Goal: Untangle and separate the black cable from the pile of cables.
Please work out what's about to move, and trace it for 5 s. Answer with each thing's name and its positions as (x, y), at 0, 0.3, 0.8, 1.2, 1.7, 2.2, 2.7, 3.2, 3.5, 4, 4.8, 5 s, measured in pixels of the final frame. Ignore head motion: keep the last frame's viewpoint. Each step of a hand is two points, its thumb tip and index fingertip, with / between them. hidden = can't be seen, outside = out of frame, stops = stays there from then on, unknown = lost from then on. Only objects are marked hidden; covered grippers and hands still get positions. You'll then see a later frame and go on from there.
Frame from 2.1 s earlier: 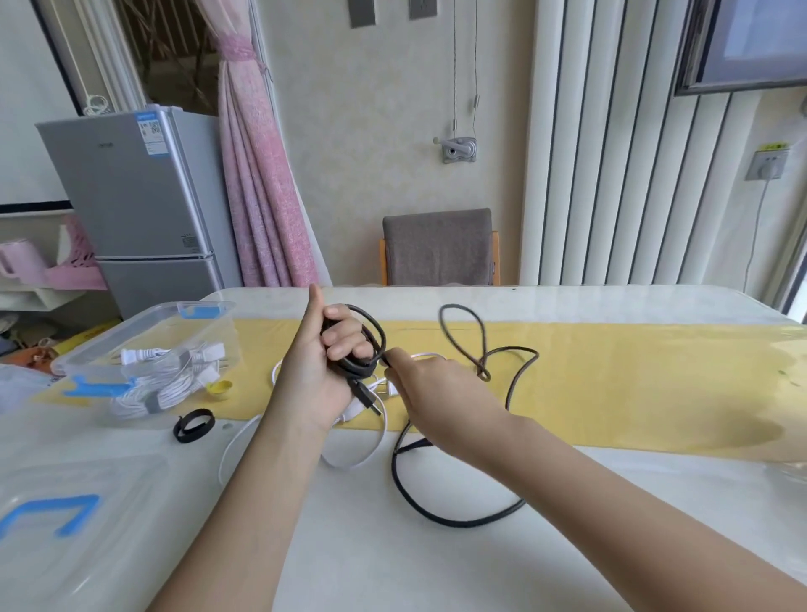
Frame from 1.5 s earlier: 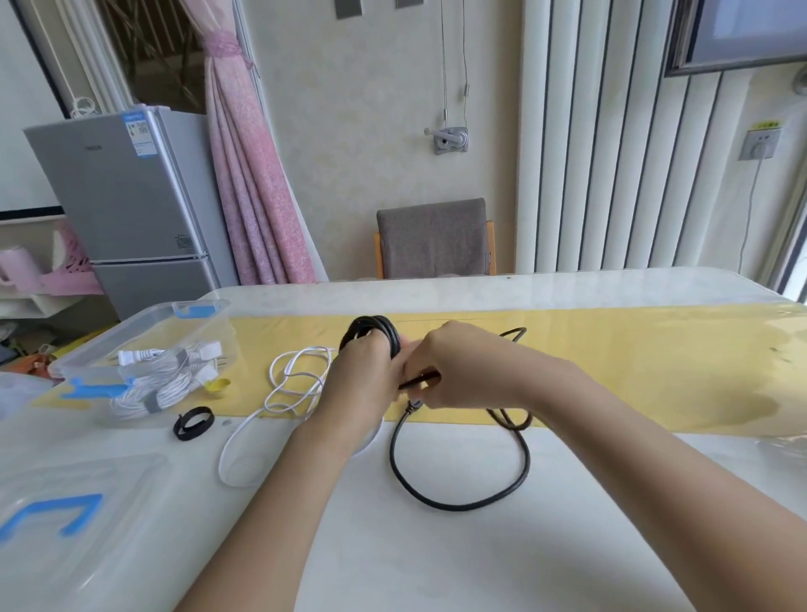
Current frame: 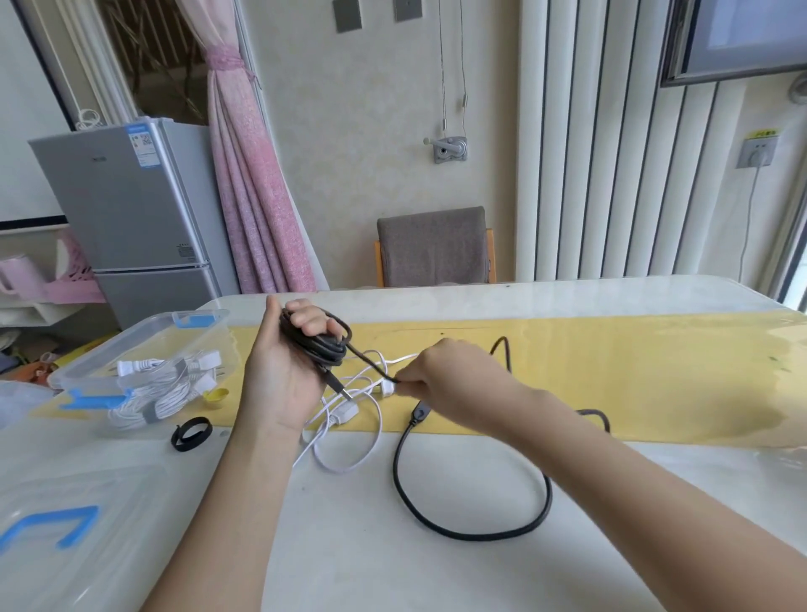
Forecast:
black USB cable: (323, 348) (343, 335) (397, 371) (413, 445) (318, 344) (345, 335) (332, 334) (394, 378) (380, 370) (389, 384) (368, 369) (394, 380)
left hand: (280, 290)/(296, 311) (362, 318)/(370, 329) (435, 355)/(411, 419) (425, 424)/(387, 424) (306, 314)/(328, 278) (373, 355)/(383, 360) (364, 347)/(348, 302) (426, 351)/(427, 397) (420, 403)/(386, 406) (434, 370)/(410, 432) (398, 345)/(379, 401) (427, 344)/(398, 395)
right hand: (396, 380)/(421, 398) (392, 401)/(418, 410) (491, 297)/(464, 297) (491, 298)/(497, 305) (445, 382)/(421, 383) (440, 366)/(406, 376) (423, 383)/(402, 399) (464, 310)/(450, 305) (495, 339)/(483, 315) (519, 302)/(509, 294) (422, 339)/(438, 361) (433, 309)/(448, 336)

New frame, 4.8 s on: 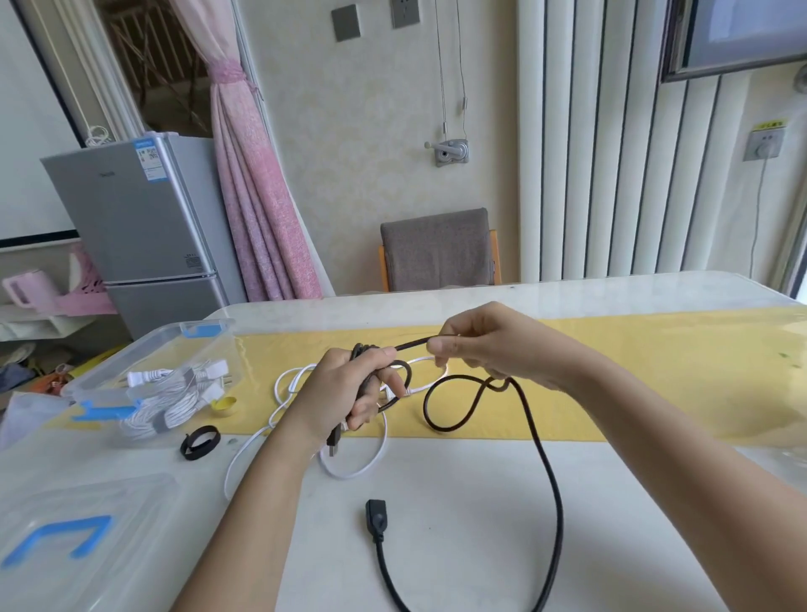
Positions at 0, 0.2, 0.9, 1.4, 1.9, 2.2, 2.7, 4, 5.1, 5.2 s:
black USB cable: (369, 376) (395, 386) (404, 381) (407, 395) (425, 393) (400, 418) (399, 393) (352, 342) (367, 357) (368, 360)
left hand: (399, 351)/(381, 407) (427, 349)/(400, 401) (384, 324)/(366, 361) (406, 353)/(413, 374) (435, 336)/(416, 368) (416, 385)/(404, 401) (374, 326)/(358, 359) (406, 350)/(380, 349) (330, 302)/(331, 336) (335, 305)/(340, 344)
right hand: (422, 344)/(439, 366) (433, 315)/(449, 341) (405, 291)/(414, 357) (396, 296)/(418, 373) (403, 290)/(418, 362) (393, 313)/(413, 394) (411, 325)/(440, 368) (460, 372)/(437, 389) (454, 325)/(422, 309) (468, 308)/(442, 297)

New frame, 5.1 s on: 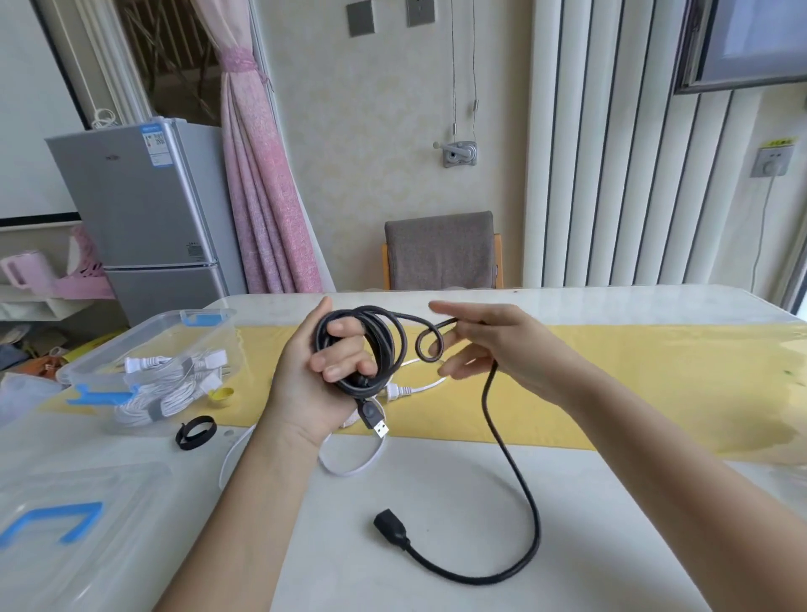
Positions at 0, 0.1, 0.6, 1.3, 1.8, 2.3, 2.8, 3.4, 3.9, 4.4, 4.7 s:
black USB cable: (372, 353) (373, 356) (404, 393) (399, 377) (390, 361) (337, 341) (396, 366) (406, 459) (347, 343) (301, 329) (349, 335)
left hand: (338, 296)/(339, 330) (342, 299)/(347, 339) (419, 341)/(413, 395) (398, 323)/(397, 380) (356, 305)/(367, 340) (302, 293)/(328, 309) (430, 353)/(402, 413) (448, 430)/(415, 463) (308, 289)/(331, 311) (248, 285)/(281, 299) (367, 317)/(377, 347)
right hand: (461, 325)/(429, 308) (476, 309)/(450, 296) (496, 345)/(466, 334) (433, 366)/(462, 379) (485, 356)/(469, 333) (466, 377)/(419, 388) (473, 358)/(465, 372) (584, 292)/(570, 306) (531, 343)/(526, 359) (441, 412)/(445, 432) (423, 387)/(437, 403)

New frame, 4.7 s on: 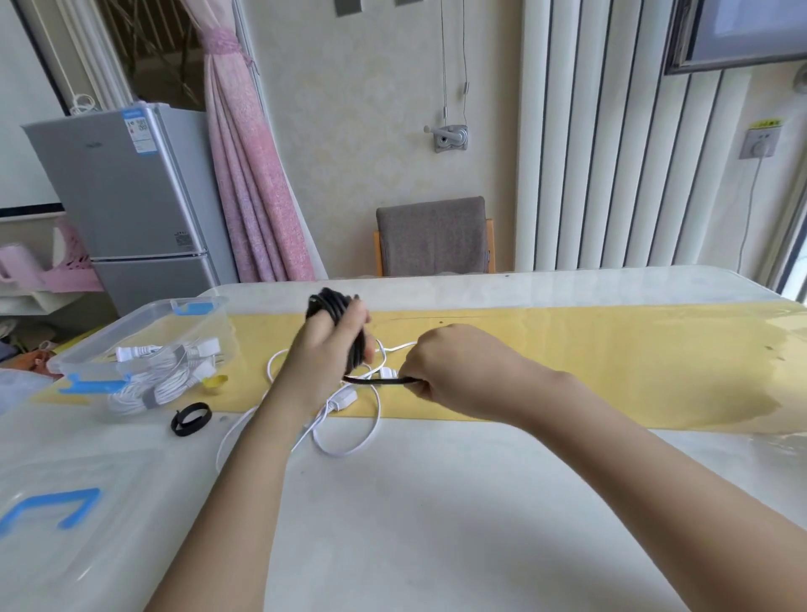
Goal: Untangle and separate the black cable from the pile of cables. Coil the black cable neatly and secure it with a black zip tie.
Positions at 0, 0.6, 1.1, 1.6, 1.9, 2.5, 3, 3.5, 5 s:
black USB cable: (340, 318) (415, 372) (364, 333) (388, 329) (389, 329) (368, 330) (303, 316) (272, 402) (98, 341)
black cable tie strap: (190, 419) (190, 419) (190, 419) (190, 419) (190, 419) (190, 419) (190, 419) hidden (183, 399)
left hand: (359, 300)/(369, 330) (422, 320)/(403, 382) (330, 284)/(335, 332) (360, 274)/(380, 318) (407, 304)/(393, 320) (382, 294)/(398, 296) (309, 275)/(315, 286) (293, 409)/(292, 396) (72, 310)/(73, 350)
right hand: (415, 367)/(428, 383) (498, 317)/(484, 312) (386, 304)/(383, 338) (391, 321)/(387, 344) (414, 327)/(420, 335) (383, 325)/(393, 345) (319, 314)/(327, 339) (270, 384)/(290, 374) (207, 411)/(212, 417)

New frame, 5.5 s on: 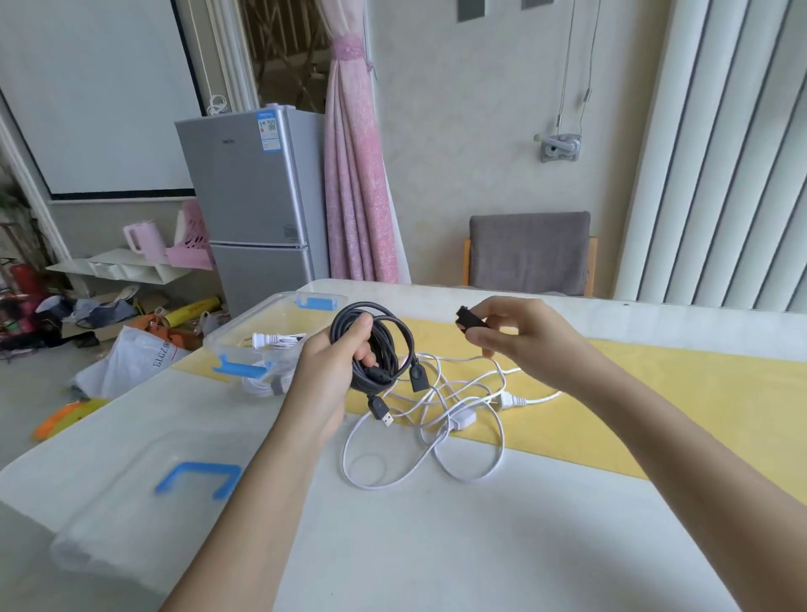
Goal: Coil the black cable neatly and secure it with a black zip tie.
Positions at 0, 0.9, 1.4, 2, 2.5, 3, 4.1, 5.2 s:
black USB cable: (375, 350) (499, 365) (492, 355) (498, 361) (499, 378) (513, 382) (538, 368) (545, 398)
black cable tie strap: (470, 319) (541, 354) (555, 349) (558, 354) (518, 363) (525, 331) (565, 330) (594, 342)
left hand: (363, 315)/(353, 346) (524, 351)/(509, 359) (505, 341)/(488, 351) (496, 320)/(497, 353) (507, 327)/(507, 361) (529, 335)/(511, 372) (558, 349)/(554, 302) (537, 377)/(562, 353)
right hand: (466, 331)/(464, 336) (515, 356)/(532, 379) (543, 358)/(553, 381) (537, 358)/(532, 364) (523, 385)/(527, 393) (524, 355)/(544, 349) (560, 355)/(562, 333) (562, 350)/(560, 354)

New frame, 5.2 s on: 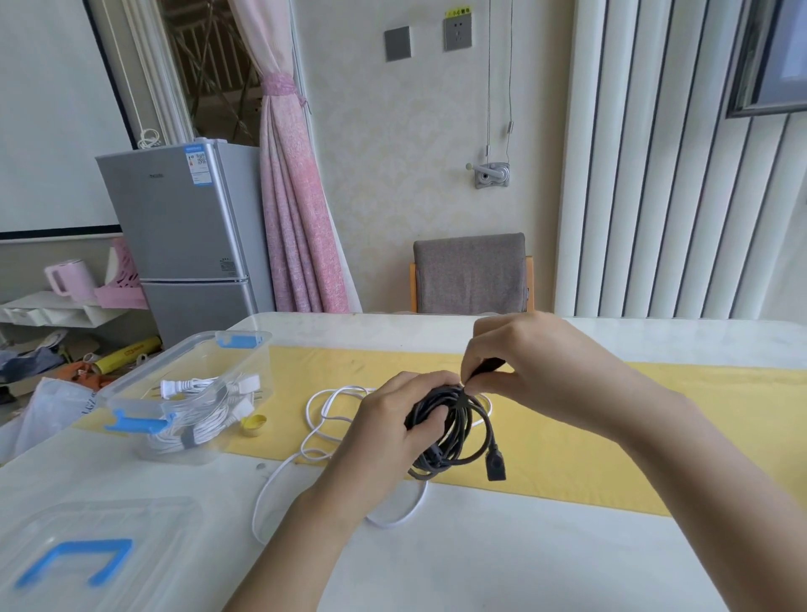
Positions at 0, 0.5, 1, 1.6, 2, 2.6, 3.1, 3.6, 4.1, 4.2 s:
black USB cable: (450, 429) (464, 446) (471, 446) (467, 438) (465, 438) (476, 436) (481, 455) (427, 443) (435, 454) (436, 453)
black cable tie strap: (479, 370) (476, 392) (476, 393) (470, 392) (469, 396) (479, 397) (477, 406) (421, 394) (432, 398) (432, 397)
left hand: (443, 407)/(464, 380) (476, 419)/(476, 398) (482, 419)/(463, 400) (471, 411)/(469, 376) (469, 408)/(469, 378) (478, 412)/(479, 364) (490, 424)/(483, 394) (425, 391)/(410, 423) (437, 396)/(435, 412) (439, 396)/(439, 405)
right hand: (459, 378)/(457, 382) (470, 373)/(473, 373) (467, 372)/(473, 372) (461, 363)/(470, 368) (457, 366)/(469, 367) (467, 372)/(468, 371) (456, 400)/(454, 399) (441, 407)/(426, 390) (441, 414)/(419, 392) (442, 414)/(423, 397)

